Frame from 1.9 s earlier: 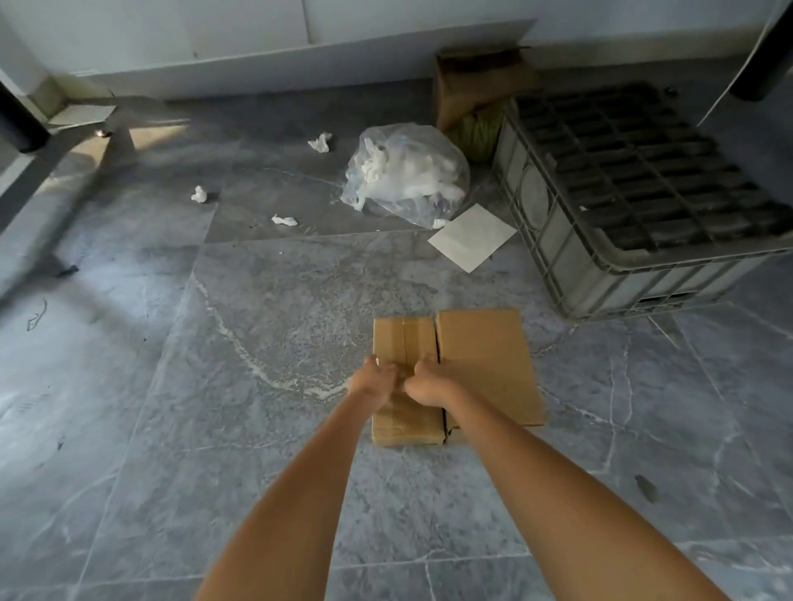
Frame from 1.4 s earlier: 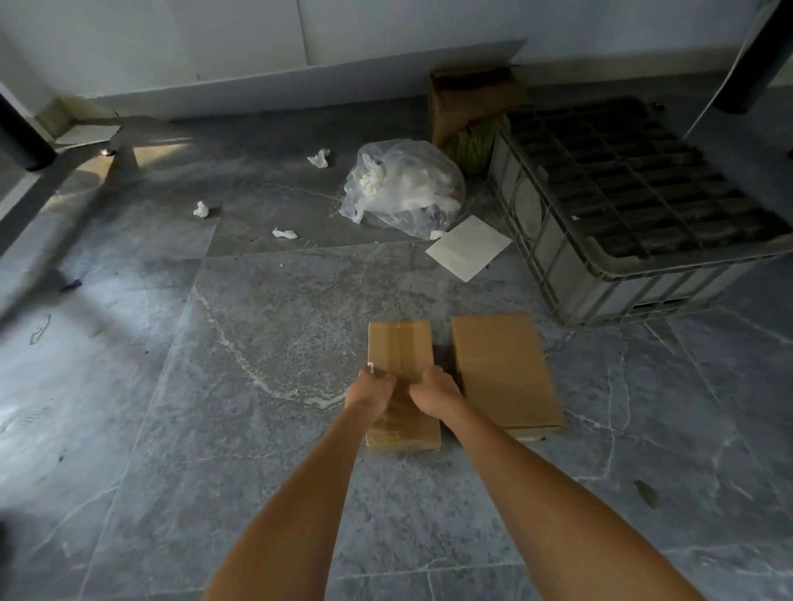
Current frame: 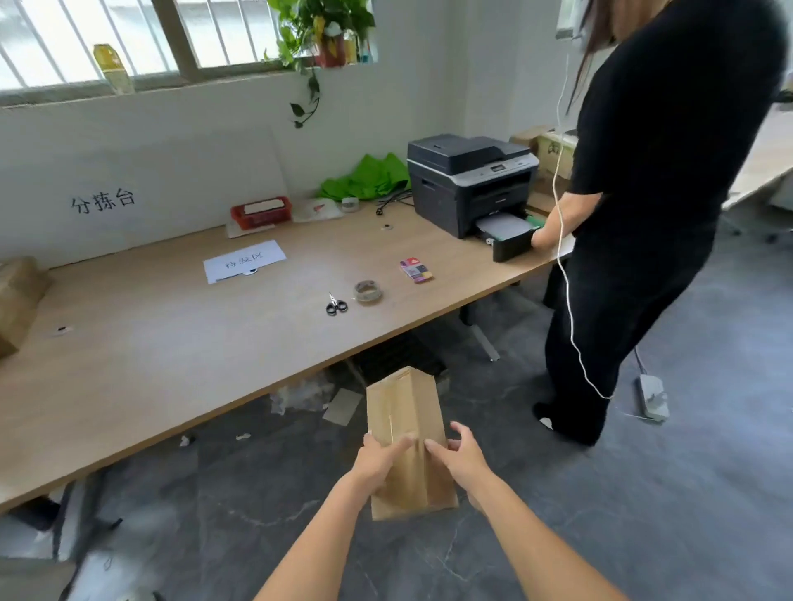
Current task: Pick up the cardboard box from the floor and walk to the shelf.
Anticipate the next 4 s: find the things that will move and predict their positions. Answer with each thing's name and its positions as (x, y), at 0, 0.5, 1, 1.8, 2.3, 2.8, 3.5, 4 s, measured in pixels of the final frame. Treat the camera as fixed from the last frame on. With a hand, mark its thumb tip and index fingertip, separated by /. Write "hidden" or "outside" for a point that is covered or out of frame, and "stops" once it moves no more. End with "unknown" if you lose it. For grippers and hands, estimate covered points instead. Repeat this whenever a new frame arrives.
long narrow taped cardboard box: (409, 444) (619, 546) hidden hidden hidden hidden hidden hidden
left hand: (414, 432)/(376, 433) (613, 528)/(609, 555) unknown
right hand: (425, 441)/(444, 424) (673, 569)/(651, 536) unknown

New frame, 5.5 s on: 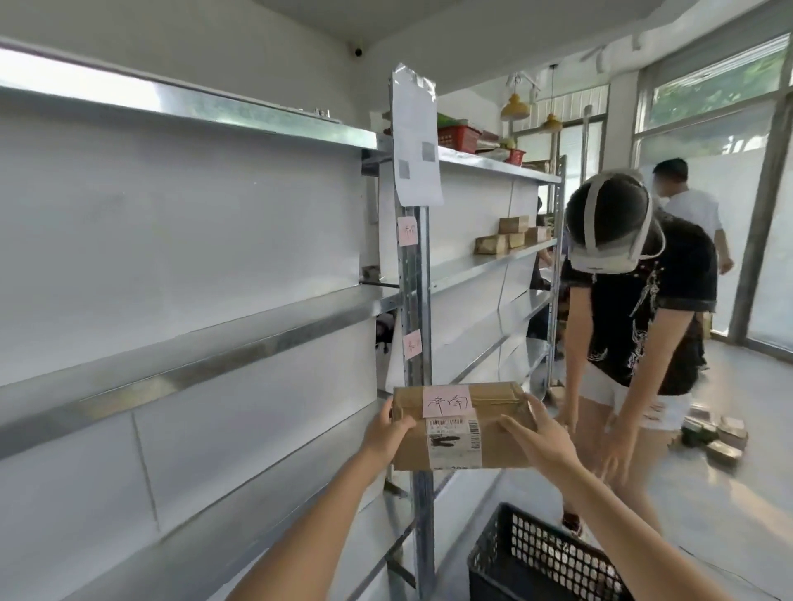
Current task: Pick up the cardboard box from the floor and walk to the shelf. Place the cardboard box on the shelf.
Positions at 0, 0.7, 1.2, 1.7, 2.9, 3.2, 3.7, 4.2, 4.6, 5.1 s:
long narrow taped cardboard box: (461, 426) (417, 308) (389, 266) (357, 278) (370, 278) hidden hidden hidden hidden hidden
left hand: (416, 420)/(404, 397) (384, 309)/(372, 298) (348, 270)/(340, 265) (338, 305)/(304, 288) (250, 385)/(200, 374) outside unknown
right hand: (496, 419)/(515, 393) (433, 305)/(442, 304) (394, 258)/(395, 264) (359, 294)/(361, 285) (314, 361)/(298, 333) (154, 506)/(117, 460) unknown

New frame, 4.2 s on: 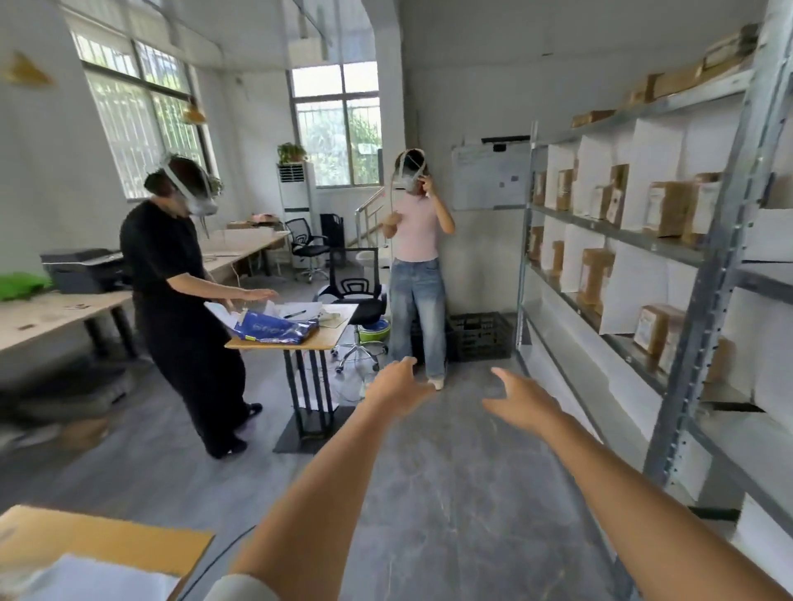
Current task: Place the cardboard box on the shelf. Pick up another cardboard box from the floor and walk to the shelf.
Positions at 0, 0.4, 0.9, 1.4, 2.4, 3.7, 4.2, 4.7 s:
left hand: (433, 387)/(415, 364) (337, 350)/(322, 338) (257, 322)/(242, 318) (172, 315)/(153, 314) (55, 320)/(40, 321) (30, 358)/(23, 364) (66, 427)/(56, 432) (72, 426)/(63, 435)
right hand: (478, 401)/(494, 367) (357, 350)/(366, 337) (279, 320)/(284, 308) (189, 307)/(187, 300) (77, 311)/(76, 308) (55, 344)/(56, 344) (85, 411)/(86, 409) (83, 419)/(89, 420)

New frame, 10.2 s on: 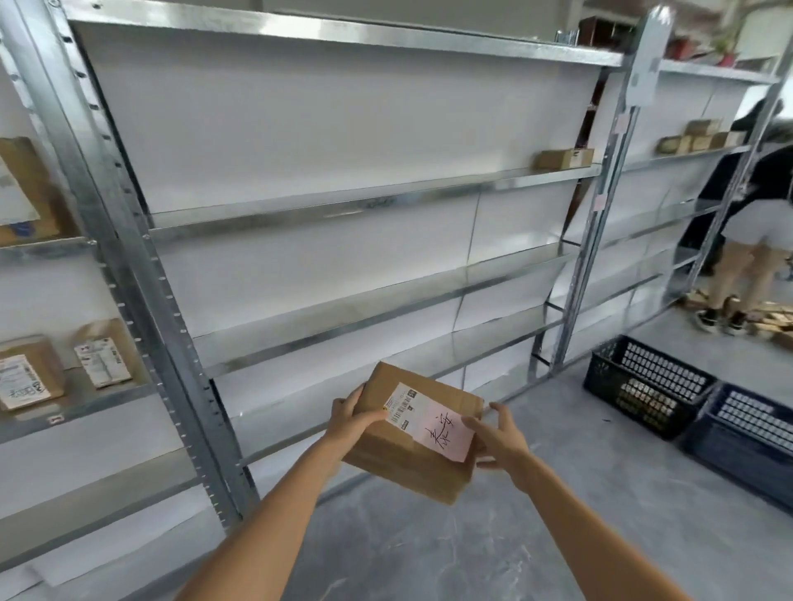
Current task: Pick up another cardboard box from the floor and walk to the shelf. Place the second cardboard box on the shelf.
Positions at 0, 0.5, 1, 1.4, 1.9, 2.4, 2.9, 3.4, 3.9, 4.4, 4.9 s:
wide cardboard box with pink note: (414, 431) (484, 363) (564, 319) (624, 304) (672, 275) (658, 254) (633, 234) (601, 228) (580, 227) (568, 231) (561, 228)
left hand: (389, 410)/(370, 384) (461, 336)/(453, 333) (551, 300)/(530, 295) (620, 284)/(607, 274) (663, 256)/(657, 253) (649, 238)/(641, 237) (620, 218)/(611, 222) (590, 216)/(578, 221) (564, 218)/(557, 225) (556, 231)/(550, 238) (563, 235)/(545, 234)
right hand: (460, 418)/(482, 405) (516, 365)/(537, 377) (587, 311)/(593, 321) (646, 298)/(654, 299) (693, 267)/(705, 272) (674, 245)/(680, 250) (644, 222)/(643, 227) (611, 217)/(611, 222) (593, 226)/(590, 226) (576, 223)/(576, 226) (572, 236)/(564, 225)

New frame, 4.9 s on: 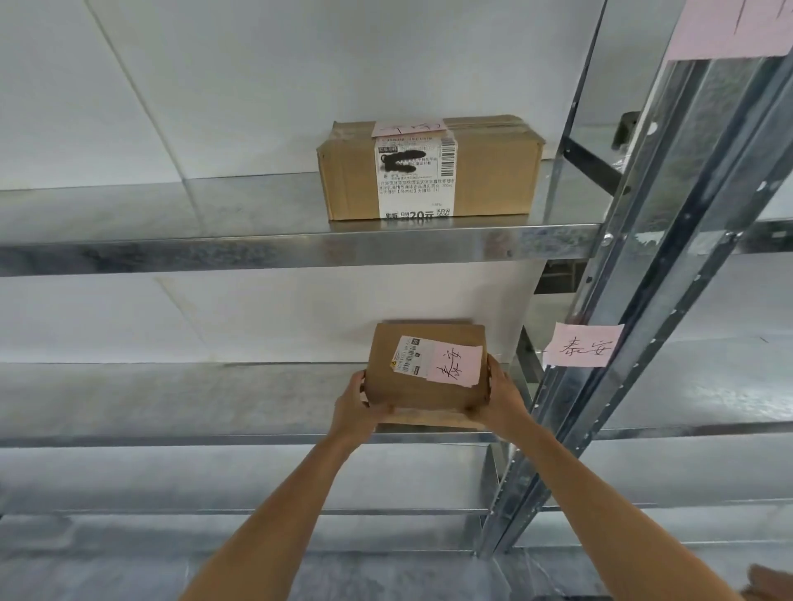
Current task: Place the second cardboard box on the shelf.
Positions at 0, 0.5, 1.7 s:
wide cardboard box with pink note: (428, 372) (433, 376) (405, 514)
left hand: (404, 402)/(374, 372) (402, 413)/(382, 375) outside/(343, 513)
right hand: (457, 407)/(477, 354) (466, 408)/(486, 362) outside/(478, 533)

